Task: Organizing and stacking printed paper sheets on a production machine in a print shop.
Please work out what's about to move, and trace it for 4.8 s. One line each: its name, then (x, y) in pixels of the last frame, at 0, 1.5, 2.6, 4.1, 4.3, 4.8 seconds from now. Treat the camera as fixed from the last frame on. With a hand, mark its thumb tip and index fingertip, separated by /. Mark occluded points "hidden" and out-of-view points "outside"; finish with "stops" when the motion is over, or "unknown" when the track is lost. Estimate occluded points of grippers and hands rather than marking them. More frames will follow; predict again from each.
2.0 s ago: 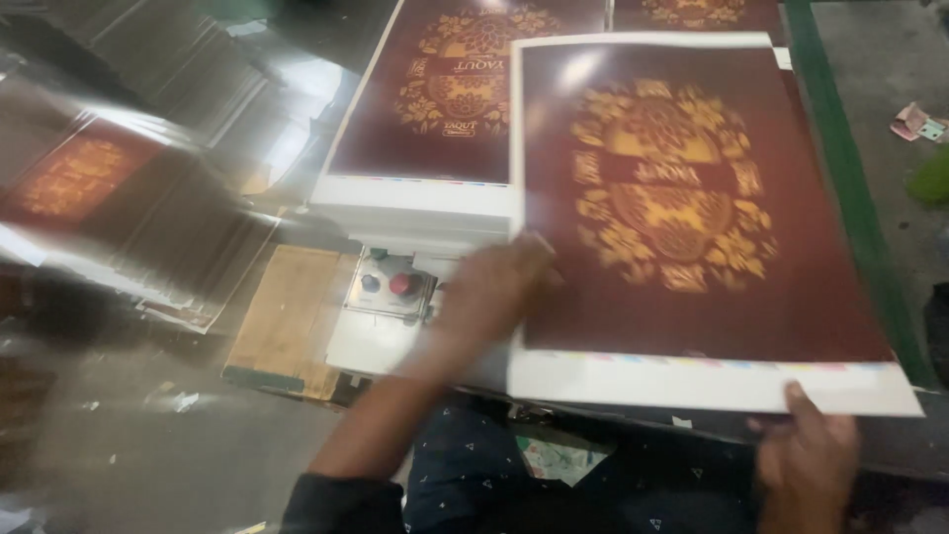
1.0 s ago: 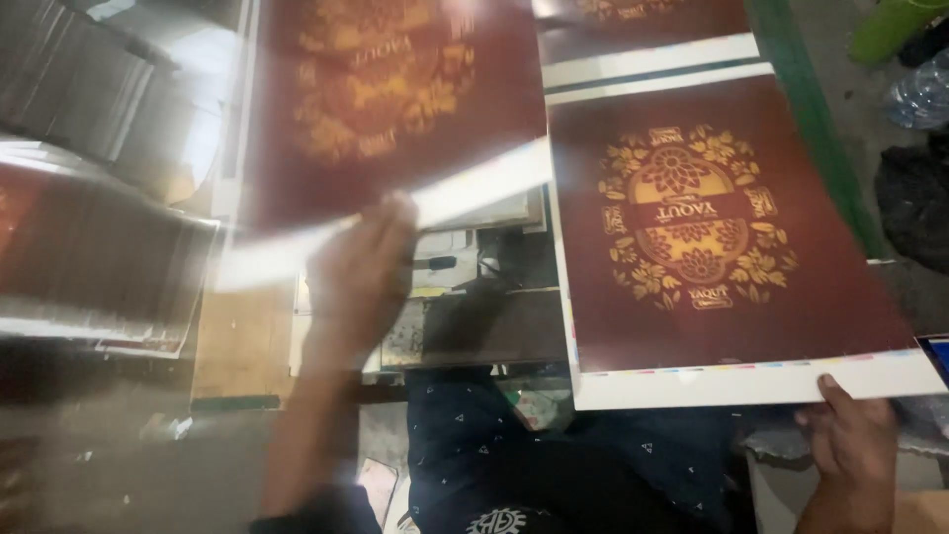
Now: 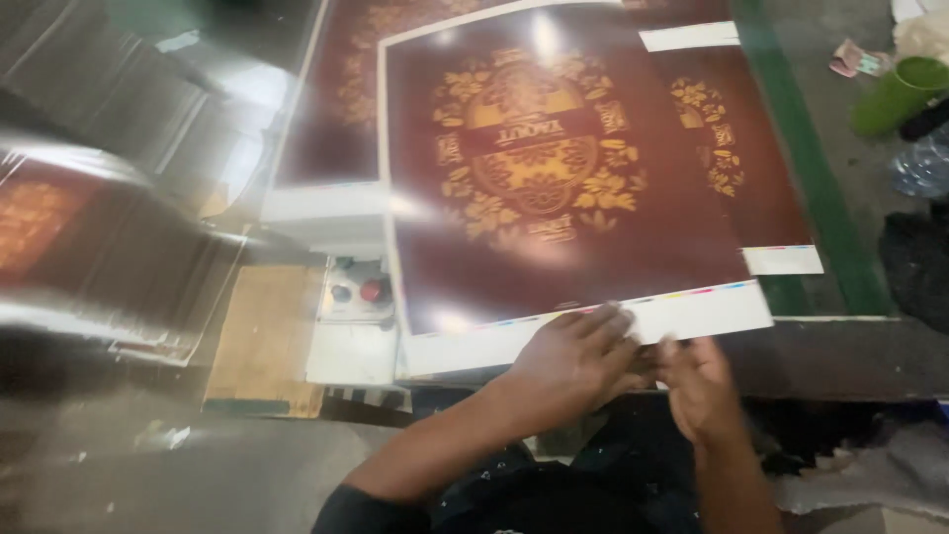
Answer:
maroon and gold printed sheet: (534, 145) (669, 240) (623, 67) (623, 67) (623, 67) hidden
maroon and gold printed sheet: (353, 74) (399, 100) (459, 98) (685, 229) (672, 225) (643, 146)
maroon and gold printed sheet: hidden hidden (311, 167) (400, 118) stops
left hand: (627, 372)/(618, 337) (438, 267)/(424, 260) (541, 282)/(541, 275) (377, 274)/(391, 247) (376, 278)/(390, 254) (393, 285)/(401, 256)
right hand: (669, 347)/(666, 316) (790, 409)/(800, 386) (648, 314)/(649, 282) (783, 401)/(800, 376) (769, 387)/(788, 363) (734, 258)/(743, 246)

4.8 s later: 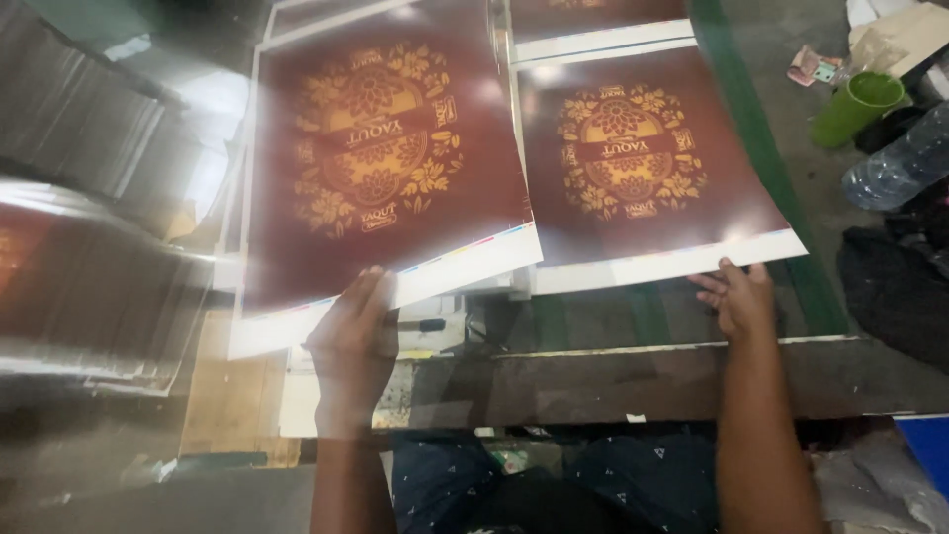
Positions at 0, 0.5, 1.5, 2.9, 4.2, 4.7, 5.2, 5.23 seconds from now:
maroon and gold printed sheet: (630, 151) (666, 97) (666, 97) hidden hidden hidden hidden hidden
maroon and gold printed sheet: (378, 141) (496, 138) (655, 251) (677, 96) (677, 96) hidden hidden hidden
maroon and gold printed sheet: hidden (304, 128) (354, 110) (542, 196) (633, 185) (641, 134) stops
maroon and gold printed sheet: hidden hidden hidden (336, 102) (380, 139) (465, 163) (592, 196) (602, 202)
left hand: (380, 305)/(387, 276) (538, 326)/(533, 288) (429, 266)/(396, 233) (457, 277)/(442, 245) (444, 280)/(437, 266) (598, 350)/(592, 323) (435, 260)/(407, 213) (430, 261)/(397, 205)
right hand: (724, 261)/(732, 248) (627, 318)/(622, 288) (781, 392)/(789, 380) (721, 344)/(724, 317) (769, 318)/(770, 304) (627, 334)/(620, 318) (762, 361)/(772, 337) (770, 366)/(780, 343)

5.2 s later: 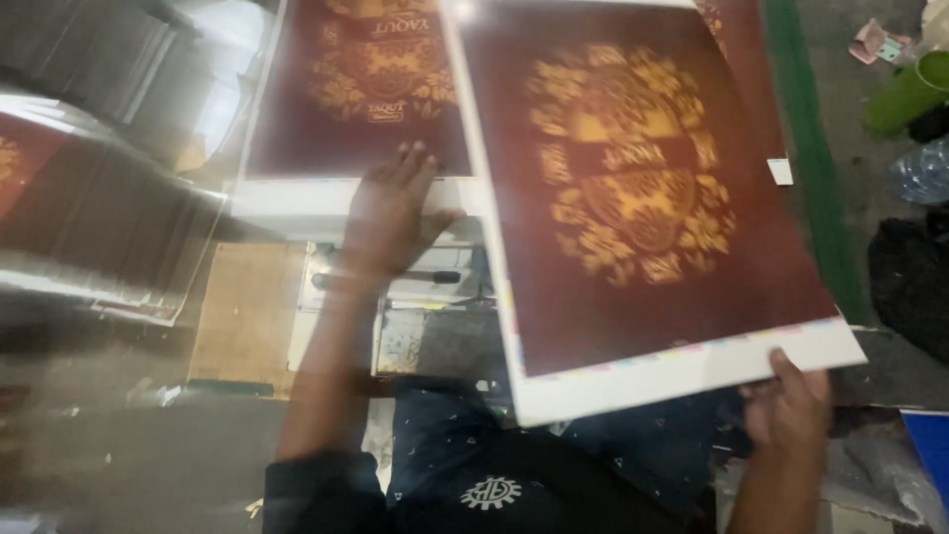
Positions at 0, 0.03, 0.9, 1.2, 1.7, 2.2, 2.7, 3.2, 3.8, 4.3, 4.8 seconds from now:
maroon and gold printed sheet: (630, 163) (638, 172) (687, 230) (677, 180) (636, 35) (636, 35) (636, 35) (636, 35) (636, 35) hidden hidden
maroon and gold printed sheet: (389, 37) (389, 37) (415, 71) (415, 72) (438, 98) (603, 127) (676, 241) (678, 229) (653, 40) stops
maroon and gold printed sheet: hidden hidden hidden hidden (263, 97) (263, 97) (368, 44) (395, 41) (425, 91) (538, 132) (674, 217)
left hand: (457, 218)/(432, 166) (451, 219)/(423, 157) (436, 225)/(435, 209) (451, 230)/(450, 214) (538, 276)/(525, 261) (522, 254)/(512, 236) (426, 230)/(409, 168) (393, 171)/(394, 170) (502, 271)/(497, 257) (573, 312)/(576, 270) (447, 228)/(433, 167)
right hand: (772, 352)/(785, 331) (779, 358)/(792, 337) (801, 401)/(813, 388) (770, 323)/(782, 309) (686, 318)/(689, 298) (727, 316)/(738, 297) (815, 401)/(819, 385) (798, 391)/(809, 380) (755, 325)/(760, 314) (687, 303)/(687, 283) (808, 401)/(813, 390)

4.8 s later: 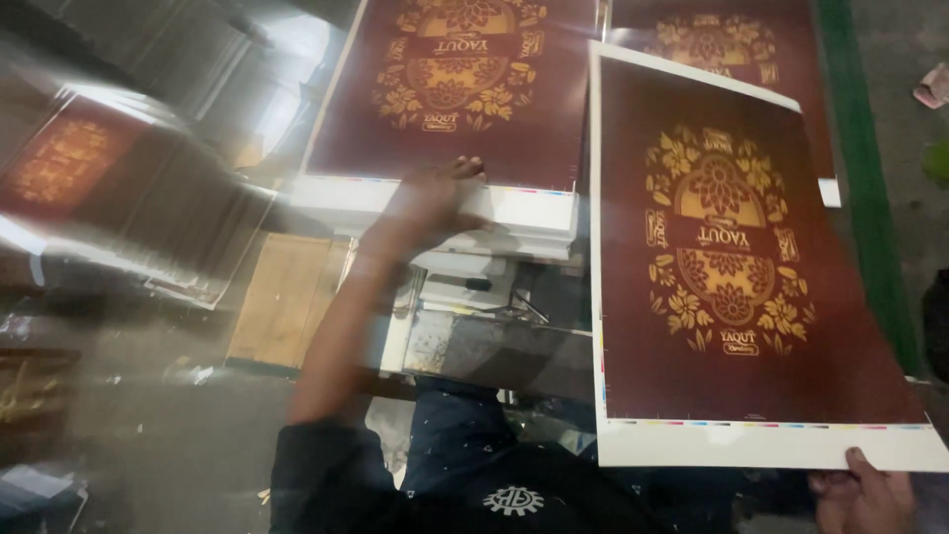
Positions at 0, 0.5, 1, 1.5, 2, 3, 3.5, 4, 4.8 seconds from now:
maroon and gold printed sheet: (722, 242) (735, 262) (723, 208) (777, 80) (777, 80) (777, 80) hidden hidden hidden
maroon and gold printed sheet: (460, 52) (454, 53) (481, 75) (532, 126) (632, 175) (746, 265) (735, 185) (741, 24) (741, 24)
maroon and gold printed sheet: hidden hidden hidden (350, 92) (350, 92) (475, 35) (490, 29) (476, 48) (709, 148)
left hand: (488, 231)/(481, 171) (464, 185)/(463, 179) (494, 234)/(498, 216) (622, 340)/(624, 316) (533, 256)/(529, 232) (482, 222)/(475, 161) (474, 187)/(473, 176) (439, 156)/(443, 158) (600, 341)/(608, 306)
right hand: (849, 452)/(856, 440) (832, 459)/(843, 452) (806, 373)/(818, 358) (698, 355)/(699, 326) (787, 368)/(794, 349) (848, 459)/(865, 450) (810, 340)/(820, 328) (782, 376)/(788, 359) (759, 359)/(776, 334)

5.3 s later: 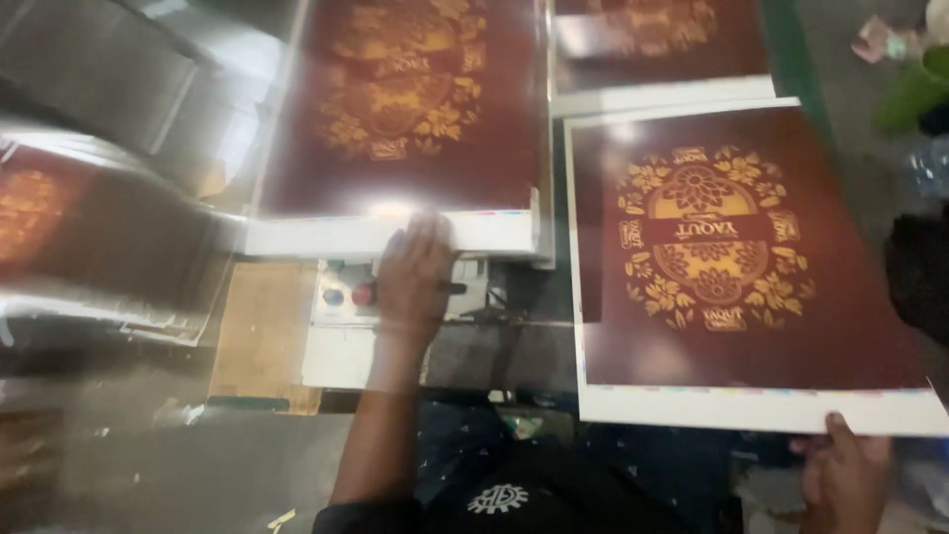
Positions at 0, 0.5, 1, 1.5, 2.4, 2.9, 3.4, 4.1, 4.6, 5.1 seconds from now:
maroon and gold printed sheet: (712, 237) (670, 187) (687, 90) (687, 90) (687, 90) hidden hidden hidden hidden hidden
maroon and gold printed sheet: (403, 71) (401, 86) (448, 123) (576, 156) (686, 240) (675, 181) (690, 131) (690, 131) (690, 131) hidden
maroon and gold printed sheet: hidden hidden (281, 137) (281, 137) (412, 87) (416, 84) (513, 143) (703, 216) (695, 256) (688, 200)
maroon and gold printed sheet: hidden hidden hidden hidden hidden hidden (347, 109) (347, 109) (434, 105) (460, 109)
left hand: (455, 256)/(441, 219) (427, 256)/(434, 241) (542, 292)/(536, 276) (517, 287)/(518, 253) (436, 217)/(429, 215) (422, 218)/(426, 208) (599, 339)/(602, 315) (486, 276)/(441, 213) (433, 249)/(434, 250) (441, 236)/(443, 226)
right hand: (828, 415)/(841, 397) (765, 323)/(779, 307) (681, 341)/(681, 317) (732, 334)/(741, 313) (807, 410)/(822, 391) (788, 334)/(801, 311) (645, 342)/(643, 310) (818, 407)/(833, 386) (813, 427)/(824, 414) (800, 357)/(793, 350)

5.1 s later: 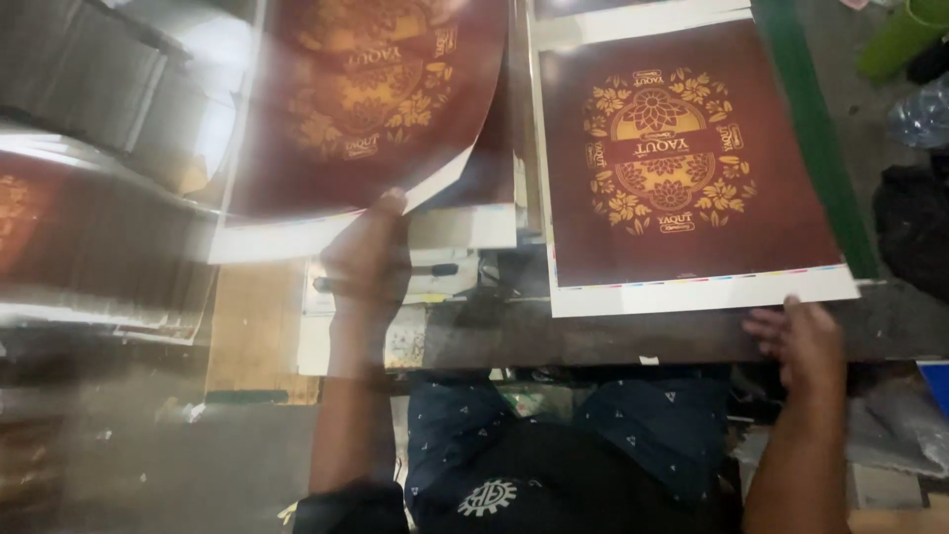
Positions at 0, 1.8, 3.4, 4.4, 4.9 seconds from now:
maroon and gold printed sheet: (374, 67) (654, 186) (596, 37) hidden hidden
maroon and gold printed sheet: hidden (380, 58) (388, 66) (643, 126) (649, 132)
maroon and gold printed sheet: hidden (215, 108) (215, 108) (215, 108) (346, 20)
left hand: (403, 213)/(403, 203) (568, 473)/(551, 434) (472, 244)/(465, 218) (478, 222)/(457, 187) (437, 209)/(407, 166)
right hand: (786, 303)/(779, 296) (795, 371)/(794, 367) unknown

